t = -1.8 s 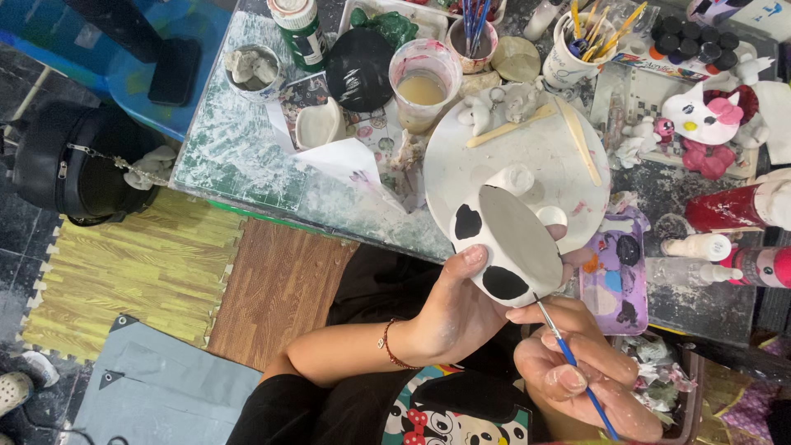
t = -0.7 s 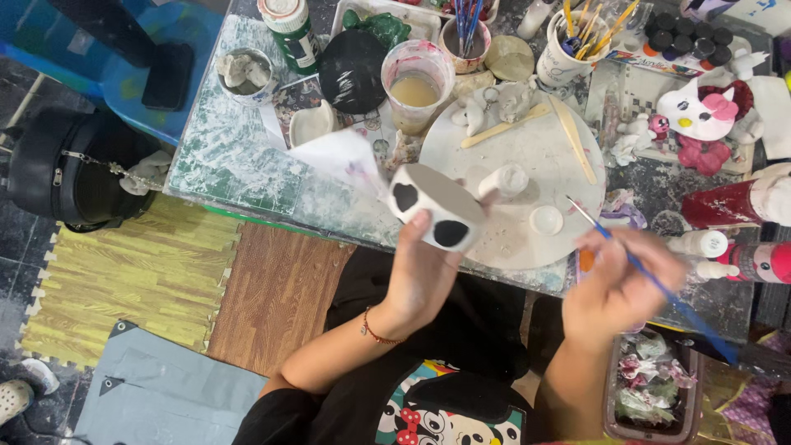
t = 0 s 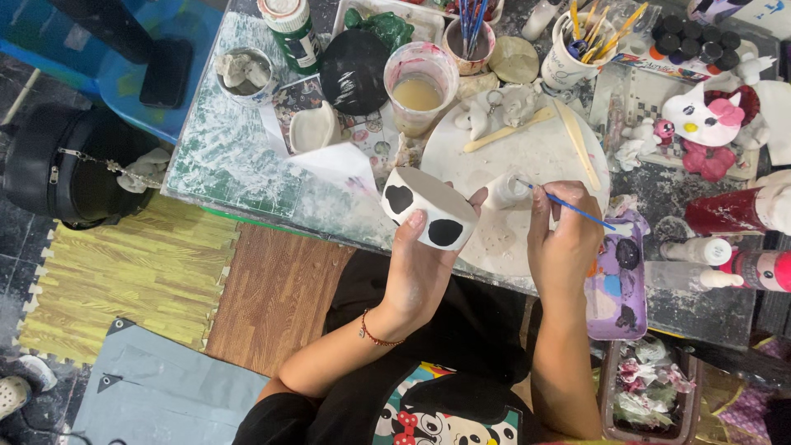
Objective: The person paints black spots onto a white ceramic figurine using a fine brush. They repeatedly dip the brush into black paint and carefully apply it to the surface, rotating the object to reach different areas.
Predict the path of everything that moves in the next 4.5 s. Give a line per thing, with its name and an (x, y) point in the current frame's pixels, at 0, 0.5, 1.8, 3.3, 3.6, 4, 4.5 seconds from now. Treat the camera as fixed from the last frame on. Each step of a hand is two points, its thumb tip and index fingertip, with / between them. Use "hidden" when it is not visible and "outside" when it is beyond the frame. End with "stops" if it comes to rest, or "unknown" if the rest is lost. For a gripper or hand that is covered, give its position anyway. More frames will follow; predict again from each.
white ceramic pot with black cow spots: (429, 209) (431, 208) (486, 245) (495, 247) stops
fine blue paintbrush: (569, 205) (606, 208) (571, 362) (579, 367) (576, 365) (579, 368) (601, 373)
left hand: (419, 212)/(450, 189) (418, 209)/(452, 188) (456, 246)/(528, 214) (468, 250)/(529, 211) (468, 247)/(532, 217) (468, 247)/(536, 223) (463, 247)/(533, 211)
right hand: (534, 188)/(547, 192) (568, 192)/(574, 202) (552, 333)/(573, 331) (576, 366)/(606, 355) (567, 360)/(598, 348) (574, 365)/(603, 351) (594, 360)/(602, 349)

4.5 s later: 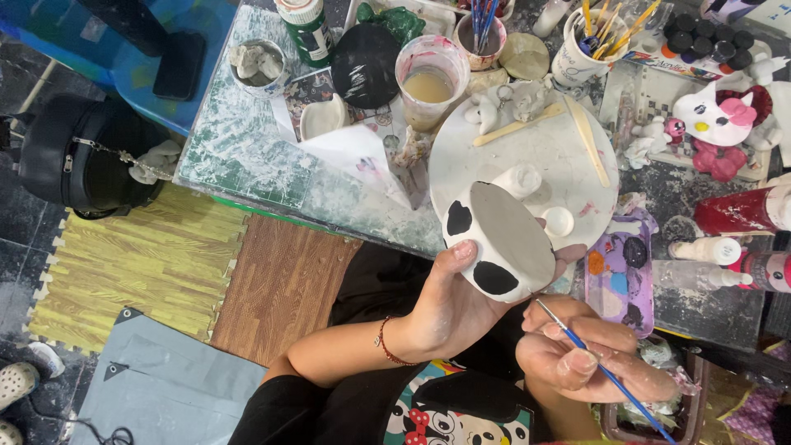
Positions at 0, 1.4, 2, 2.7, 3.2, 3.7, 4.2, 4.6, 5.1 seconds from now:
white ceramic pot with black cow spots: (499, 241) (502, 244) (501, 244) (502, 244) (503, 243) (504, 244) (505, 244) (494, 147) (583, 0)
fine blue paintbrush: (603, 370) (615, 369) (613, 368) (613, 366) (619, 368) (618, 370) (622, 366) (673, 265) (595, 227)
left hand: (467, 239)/(539, 207) (473, 240)/(544, 206) (473, 240)/(544, 209) (473, 239)/(547, 215) (473, 241)/(547, 217) (472, 242)/(548, 216) (474, 247)/(550, 211) (500, 167)/(496, 106) outside
right hand: (596, 356)/(604, 346) (591, 333)/(605, 333) (601, 351)/(609, 338) (602, 347)/(608, 334) (606, 345)/(615, 338) (608, 350)/(618, 338) (601, 340)/(613, 329) (661, 245)/(676, 245) (558, 195)/(565, 197)

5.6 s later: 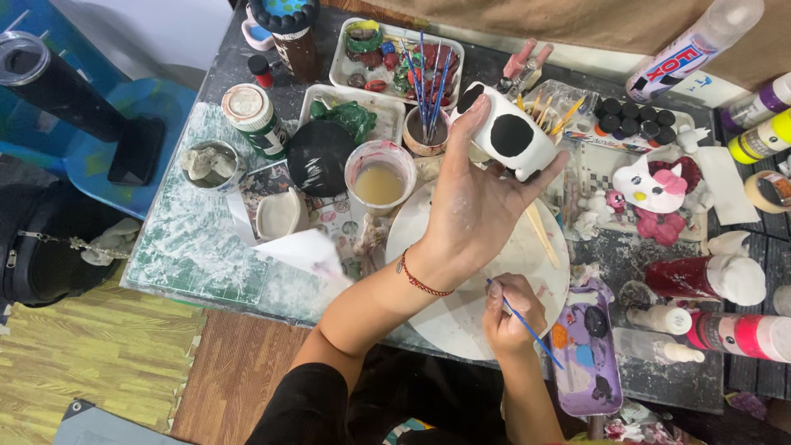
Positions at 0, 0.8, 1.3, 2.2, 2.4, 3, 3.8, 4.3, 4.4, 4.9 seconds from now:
white ceramic pot with black cow spots: (504, 132) (506, 135) (514, 158) (540, 192) (542, 191) (540, 189) (540, 191) (528, 179) (521, 173) (527, 177)
fine blue paintbrush: (524, 323) (590, 303) (736, 268) (592, 293) (593, 292) (596, 294) (600, 295) (622, 299) (588, 287) (590, 288)
left hand: (477, 108)/(512, 113) (471, 114)/(519, 109) (471, 146)/(555, 131) (497, 176)/(593, 157) (497, 179)/(602, 167) (492, 177)/(596, 161) (493, 176)/(600, 164) (481, 161)/(585, 156) (471, 161)/(578, 148) (482, 164)/(580, 151)
right hand: (495, 281)/(506, 285) (562, 291)/(569, 295) (728, 262)/(708, 255) (608, 312)/(615, 298) (607, 279)/(619, 284) (632, 290)/(617, 294) (602, 295)/(605, 304) (648, 272)/(675, 276) (574, 258)/(577, 257) (604, 278)/(616, 270)

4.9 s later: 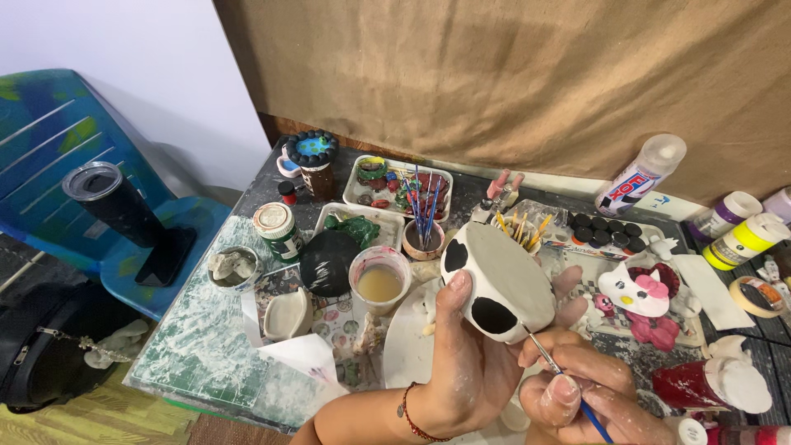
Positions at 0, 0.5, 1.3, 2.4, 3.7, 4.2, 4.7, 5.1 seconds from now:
white ceramic pot with black cow spots: (498, 282) (499, 285) (501, 286) (502, 283) (512, 282) stops
fine blue paintbrush: (569, 386) (573, 389) (574, 391) (624, 392) (633, 390) (637, 390) (628, 388) (630, 392)
left hand: (460, 271)/(539, 262) (460, 271)/(543, 268) (464, 273)/(550, 267) (464, 268)/(552, 270) (470, 263)/(555, 264) (475, 261)/(551, 259) (473, 262)/(555, 262) (474, 264)/(559, 266)
right hand: (576, 373)/(591, 368) (558, 354)/(558, 375) (574, 386)/(602, 385) (610, 366)/(630, 361) (612, 351)/(599, 364) (621, 350)/(583, 366) (603, 357)/(591, 363) (621, 363)/(640, 363)

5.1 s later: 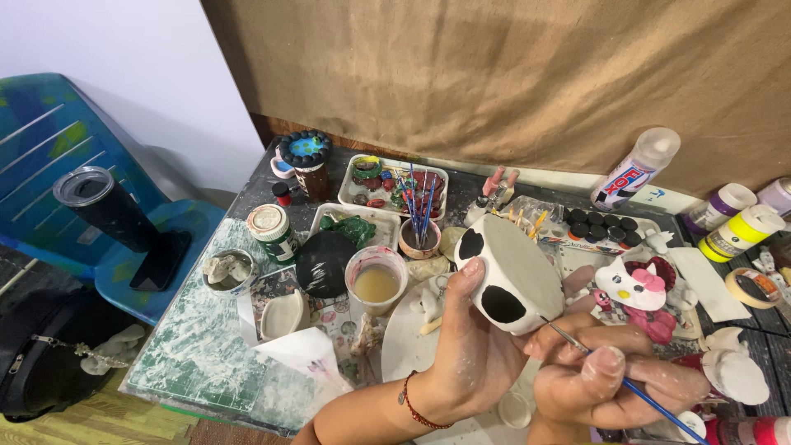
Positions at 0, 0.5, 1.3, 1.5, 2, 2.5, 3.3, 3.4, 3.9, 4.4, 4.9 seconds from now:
white ceramic pot with black cow spots: (509, 274) (508, 273) (508, 265) (507, 240) (507, 227) (529, 236) (532, 240) (531, 240) (523, 232) (498, 234) (514, 237)
fine blue paintbrush: (624, 381) (621, 381) (630, 378) (657, 366) (663, 318) (654, 348) (664, 350) (669, 353) (671, 354) (702, 340) (695, 332)
left hand: (468, 258)/(553, 259) (468, 256)/(551, 257) (461, 240)/(546, 251) (466, 217)/(506, 186) (454, 195)/(506, 167) (480, 220)/(505, 175) (487, 226)/(504, 177) (486, 230)/(504, 176) (483, 218)/(503, 176) (518, 275)/(502, 179) (525, 298)/(507, 182)
right hand: (615, 352)/(634, 353) (611, 352)/(630, 351) (613, 337)/(614, 342) (640, 325)/(644, 329) (626, 299)/(640, 291) (616, 301)/(632, 306) (626, 301)/(640, 308) (630, 303)/(644, 310) (640, 306)/(654, 309) (649, 292)/(665, 303) (668, 306)/(667, 303)

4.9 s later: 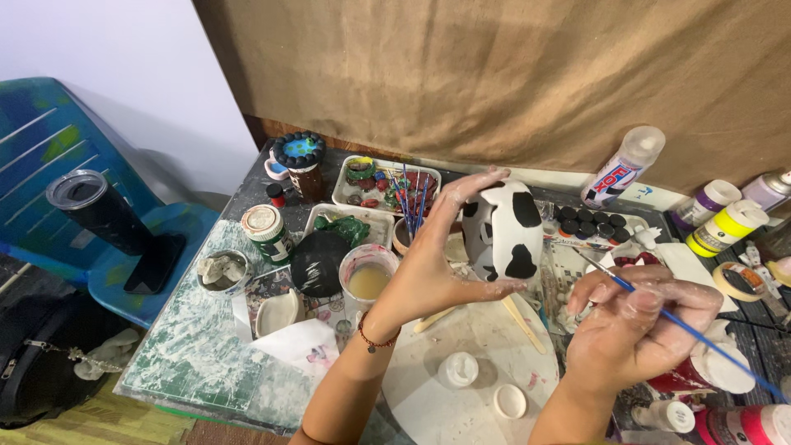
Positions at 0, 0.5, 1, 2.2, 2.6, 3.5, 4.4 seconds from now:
white ceramic pot with black cow spots: (502, 232) (479, 207) (500, 236) (438, 190) (402, 167) stops
fine blue paintbrush: (677, 321) (666, 313) (632, 375) (603, 356) (506, 214) hidden (459, 164)
left hand: (514, 291)/(494, 177) (496, 260)/(473, 165) (518, 271)/(492, 177) (460, 214)/(401, 142) (414, 181)/(365, 137) (410, 176)/(355, 133) (416, 179)/(355, 132)
right hand: (651, 297)/(651, 294) (635, 296)/(629, 299) (568, 353)/(571, 348) (569, 351)/(557, 352) (492, 211)/(493, 207) (408, 190)/(410, 173) (452, 170)/(458, 173)

